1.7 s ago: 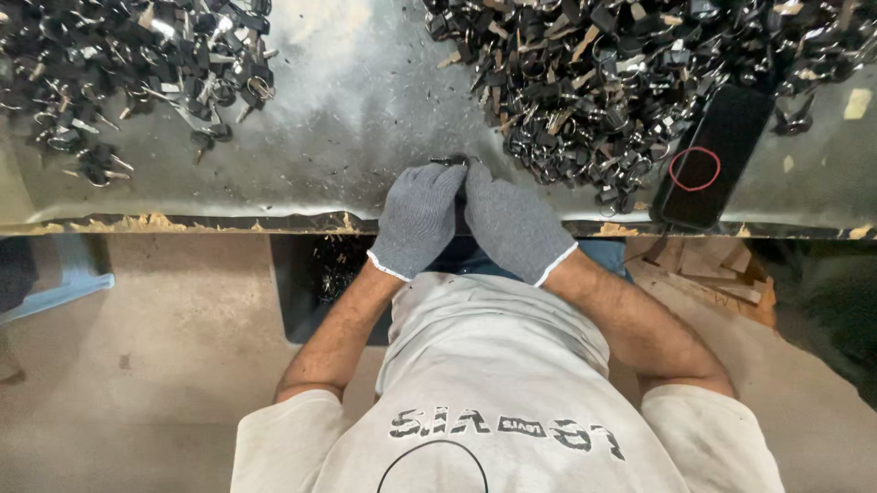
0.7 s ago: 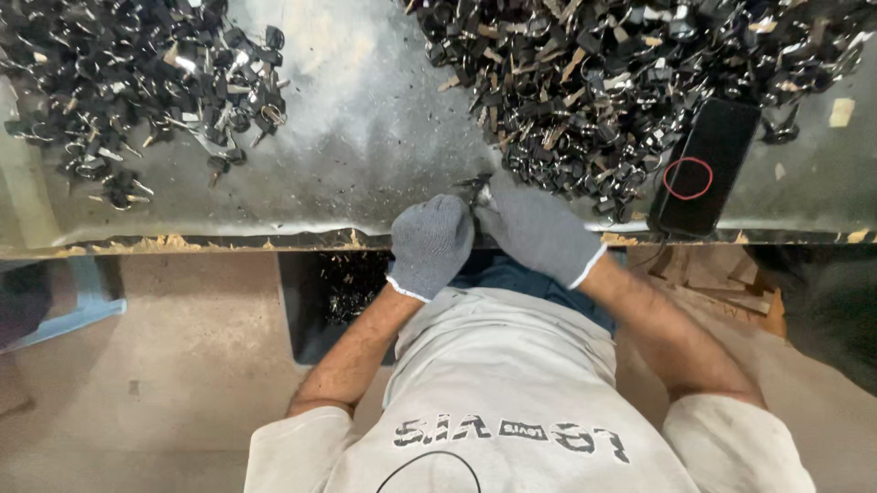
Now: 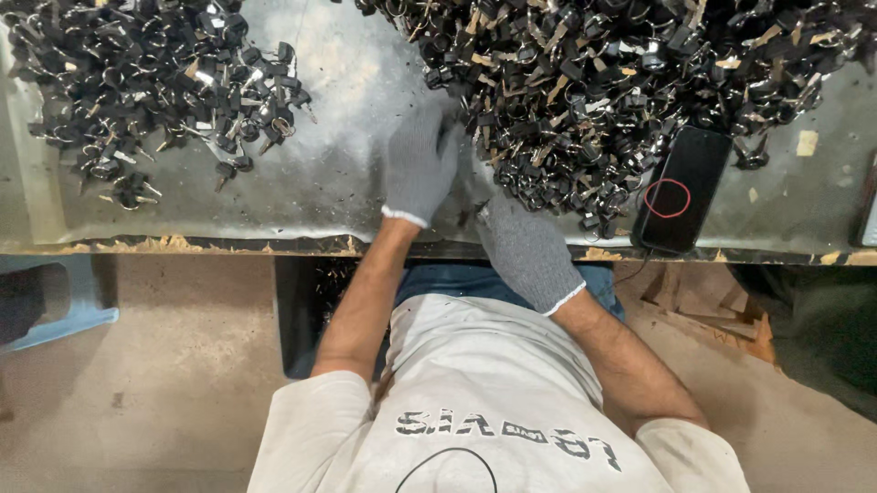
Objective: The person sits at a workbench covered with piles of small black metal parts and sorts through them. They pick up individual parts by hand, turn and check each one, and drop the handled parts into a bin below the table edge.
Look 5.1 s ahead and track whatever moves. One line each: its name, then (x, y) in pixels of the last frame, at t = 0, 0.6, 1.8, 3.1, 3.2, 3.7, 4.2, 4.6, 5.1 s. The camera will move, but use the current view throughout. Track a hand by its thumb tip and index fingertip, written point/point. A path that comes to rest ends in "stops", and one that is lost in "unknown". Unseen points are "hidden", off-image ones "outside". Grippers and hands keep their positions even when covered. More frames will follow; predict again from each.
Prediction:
left hand: (460, 125)/(457, 108) (449, 221)/(449, 204) (458, 226)/(450, 226) (453, 226)/(456, 206) (451, 222)/(455, 202) (451, 215)/(452, 193) (450, 221)/(459, 198) (452, 218)/(448, 205) (446, 230)/(460, 202)
right hand: (481, 229)/(498, 201) (469, 232)/(483, 215) (482, 227)/(494, 223) (481, 219)/(485, 218) (482, 211)/(487, 210) (474, 216)/(486, 211) (465, 230)/(473, 206) (474, 221)/(489, 208) (480, 241)/(484, 231)

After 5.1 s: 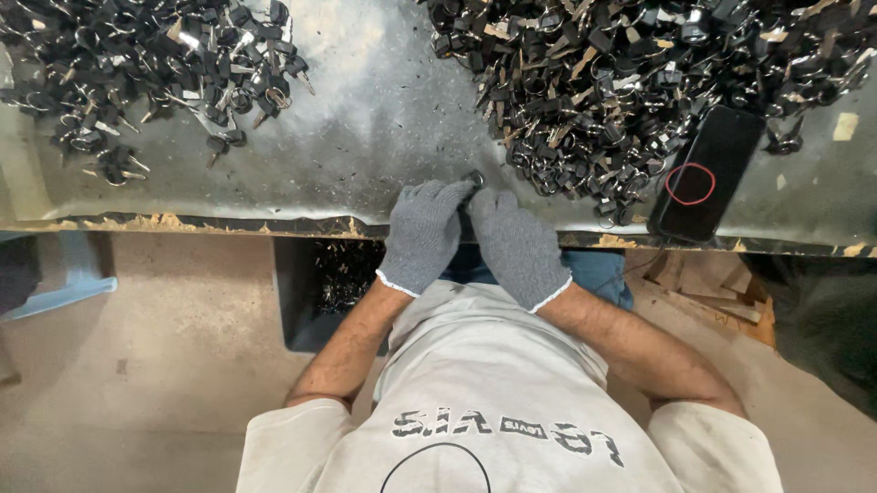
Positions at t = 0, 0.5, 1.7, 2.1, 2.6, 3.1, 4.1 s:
black-headed keys on a ring: (473, 182) (472, 187) (295, 108) stops
black-headed keys on a ring: hidden hidden (491, 177) (486, 191) (475, 167) (476, 167) (479, 186)
left hand: (450, 208)/(466, 179) (458, 205)/(462, 190) (494, 197)/(483, 188) (475, 203)/(473, 182) (459, 200)/(463, 183) (459, 200)/(463, 184) (463, 204)/(452, 204)
right hand: (485, 219)/(490, 209) (486, 202)/(497, 194) (483, 232)/(494, 221) (490, 220)/(501, 211) (486, 196)/(497, 193) (486, 200)/(501, 188) (489, 213)/(501, 209)

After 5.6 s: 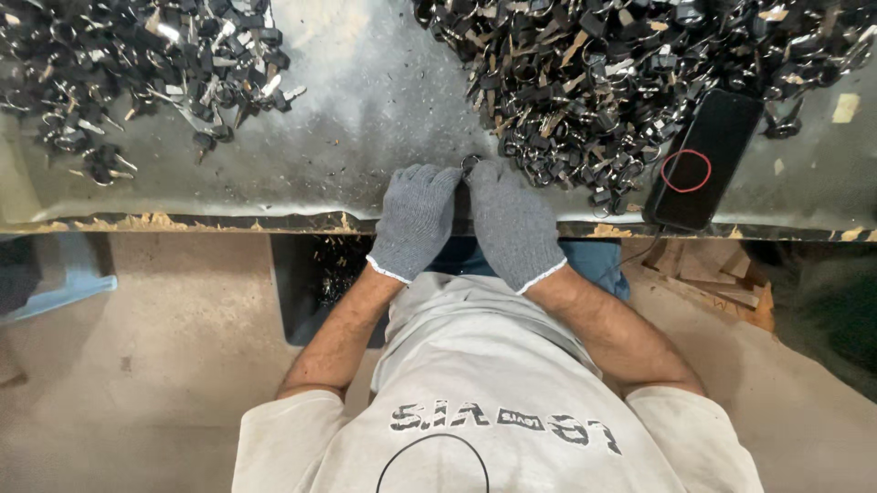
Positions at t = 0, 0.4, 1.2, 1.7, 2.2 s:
black-headed keys on a ring: (470, 166) (466, 148) hidden hidden hidden
left hand: (449, 192)/(457, 171) (441, 165)/(443, 143) (452, 178)/(450, 142) (453, 188)/(458, 169) (450, 184)/(455, 168)
right hand: (483, 188)/(485, 179) (475, 174)/(489, 165) (480, 192)/(493, 160) (482, 190)/(486, 180) (483, 179)/(493, 172)

